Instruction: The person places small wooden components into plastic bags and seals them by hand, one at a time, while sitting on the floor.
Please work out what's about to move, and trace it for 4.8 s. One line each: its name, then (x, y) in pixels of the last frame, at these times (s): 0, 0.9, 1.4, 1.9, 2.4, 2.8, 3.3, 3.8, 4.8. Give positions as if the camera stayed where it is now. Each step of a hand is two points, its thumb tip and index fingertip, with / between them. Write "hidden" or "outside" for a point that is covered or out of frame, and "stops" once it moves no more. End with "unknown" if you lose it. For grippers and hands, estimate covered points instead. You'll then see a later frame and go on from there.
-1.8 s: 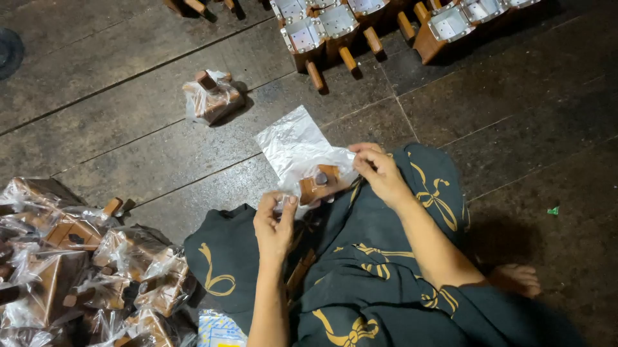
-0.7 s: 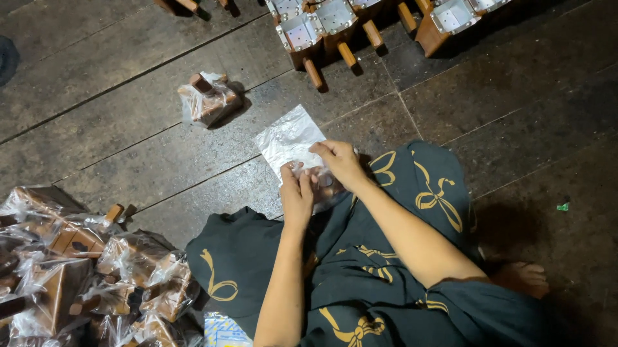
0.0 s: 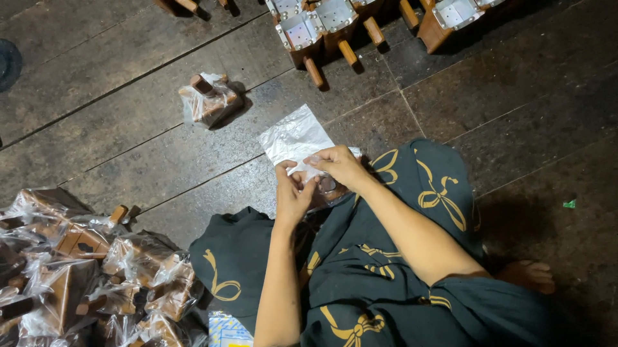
left hand: (315, 181)/(297, 166) (300, 174)/(301, 158) (285, 187)/(288, 178) (294, 171)/(300, 176) (312, 169)/(309, 158) (313, 172)/(303, 153) (308, 170)/(297, 156) (302, 171)/(299, 160) (311, 169)/(304, 154)
right hand: (311, 161)/(306, 161) (322, 172)/(306, 169) (339, 161)/(336, 162) (327, 155)/(324, 152) (318, 151)/(315, 151) (309, 157)/(306, 153) (315, 161)/(308, 150) (318, 167)/(315, 173) (315, 162)/(315, 161)

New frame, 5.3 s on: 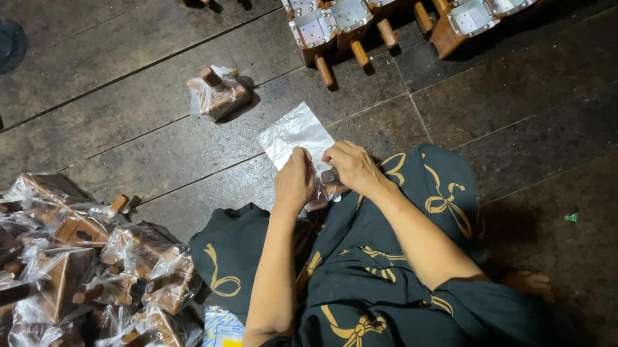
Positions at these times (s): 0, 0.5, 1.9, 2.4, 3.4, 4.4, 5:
wooden component in a clear plastic bag: (325, 185) (325, 185) (324, 185) (325, 185) (334, 182) (242, 140) (238, 142)
left hand: (311, 172)/(308, 162) (309, 169)/(307, 158) (314, 168)/(316, 160) (313, 163)/(311, 157) (338, 182)/(327, 163) (242, 144)/(216, 127) (352, 214)/(352, 197)
right hand: (327, 160)/(327, 162) (324, 169)/(319, 165) (323, 165)/(318, 162) (324, 167)/(316, 159) (357, 143)/(356, 134) (349, 139)/(354, 142) (328, 164)/(337, 150)

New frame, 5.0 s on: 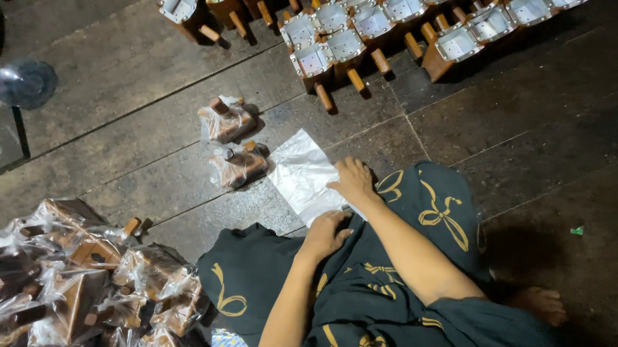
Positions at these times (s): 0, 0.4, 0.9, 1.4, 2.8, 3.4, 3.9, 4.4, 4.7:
clear plastic bag: (305, 176) (307, 190) (314, 196) (320, 193) (376, 156) (340, 194) (343, 195) (345, 159) (337, 166)
left hand: (353, 231)/(352, 215) (296, 196)/(277, 189) (308, 198)/(302, 188) (332, 197)/(302, 165) (357, 224)/(357, 213) (322, 194)/(299, 152) (310, 168)/(315, 165) (255, 201)/(294, 186) (316, 184)/(305, 197)
right hand: (328, 183)/(337, 169) (322, 191)/(315, 192) (338, 203)/(325, 177) (331, 185)/(327, 175) (433, 142)/(436, 130) (353, 177)/(347, 167) (334, 186)/(332, 182) (373, 140)/(369, 138) (362, 144)/(360, 141)

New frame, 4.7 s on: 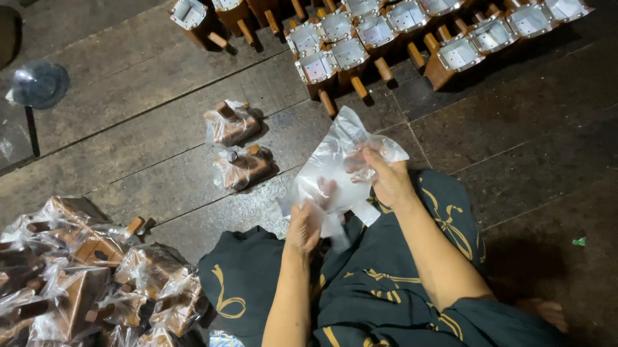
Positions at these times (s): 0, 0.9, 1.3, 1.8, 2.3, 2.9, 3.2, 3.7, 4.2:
clear plastic bag: (340, 170) (352, 162) (333, 191) (312, 170) (318, 185) (313, 197) (311, 190) (313, 191) (371, 167)
left hand: (318, 186)/(308, 199) (328, 199)/(325, 179) (315, 195)/(312, 201) (328, 199)/(311, 193) (299, 193)/(294, 194) (271, 197)/(266, 195) (276, 196)/(277, 193) (268, 200)/(267, 190) (315, 226)/(311, 234)
right hand: (364, 149)/(363, 146) (367, 145)/(366, 145) (370, 147)/(384, 128) (322, 198)/(325, 196) (335, 180)/(337, 185) (341, 178)/(343, 180) (326, 181)/(336, 174) (348, 160)/(337, 155) (400, 122)/(400, 116)

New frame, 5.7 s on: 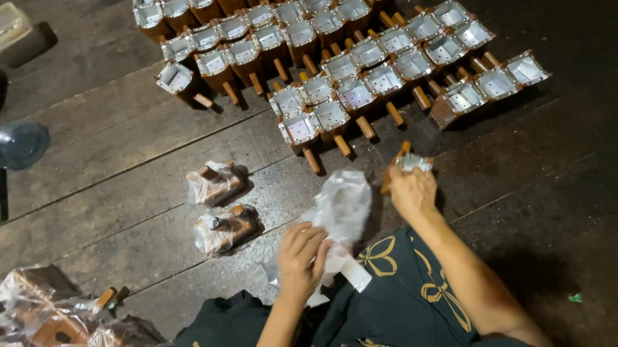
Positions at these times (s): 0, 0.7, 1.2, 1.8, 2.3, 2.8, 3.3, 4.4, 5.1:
clear plastic bag: (338, 210) (302, 263) (311, 238) (318, 230) (293, 250) (259, 283) (268, 297) (284, 303) (290, 287)
wooden component with metal plate and handle: (408, 171) (387, 203) (389, 207) (389, 224) (350, 279) (314, 318) (304, 299) (277, 312) (294, 296)
left hand: (330, 241)/(328, 234) (292, 274)/(261, 272) (310, 254)/(293, 251) (354, 241)/(321, 225) (311, 271)/(301, 271) (274, 309)/(272, 305) (280, 322)/(276, 314) (239, 324)/(246, 327) (246, 288)/(256, 291)
right hand: (397, 181)/(398, 173) (410, 196)/(386, 176) (405, 201)/(402, 193) (419, 221)/(408, 208) (377, 273)/(359, 233) (335, 309)/(318, 271) (327, 293)/(314, 276) (327, 285)/(332, 284) (304, 269)/(296, 260)

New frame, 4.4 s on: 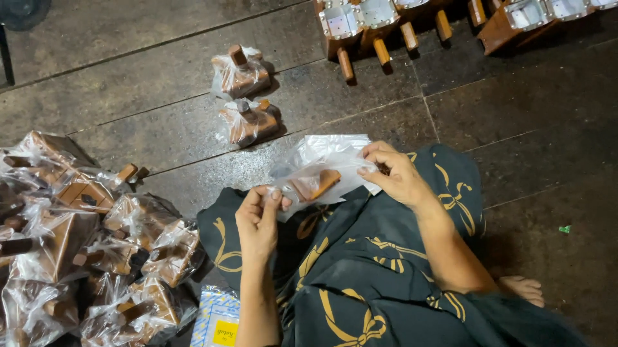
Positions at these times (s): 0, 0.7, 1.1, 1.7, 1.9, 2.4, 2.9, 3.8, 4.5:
left hand: (276, 190)/(282, 194) (275, 171)/(285, 176) (309, 171)/(310, 161) (307, 172)/(299, 160) (304, 172)/(298, 160) (300, 173)/(291, 152) (290, 173)/(290, 173) (290, 167)/(294, 170) (294, 169)/(301, 163)
right hand: (360, 172)/(364, 173) (329, 166)/(323, 156) (318, 158)/(315, 150) (326, 157)/(321, 147) (321, 170)/(316, 172) (318, 173)/(315, 171) (326, 164)/(320, 162) (332, 152)/(331, 152) (327, 154)/(326, 149)

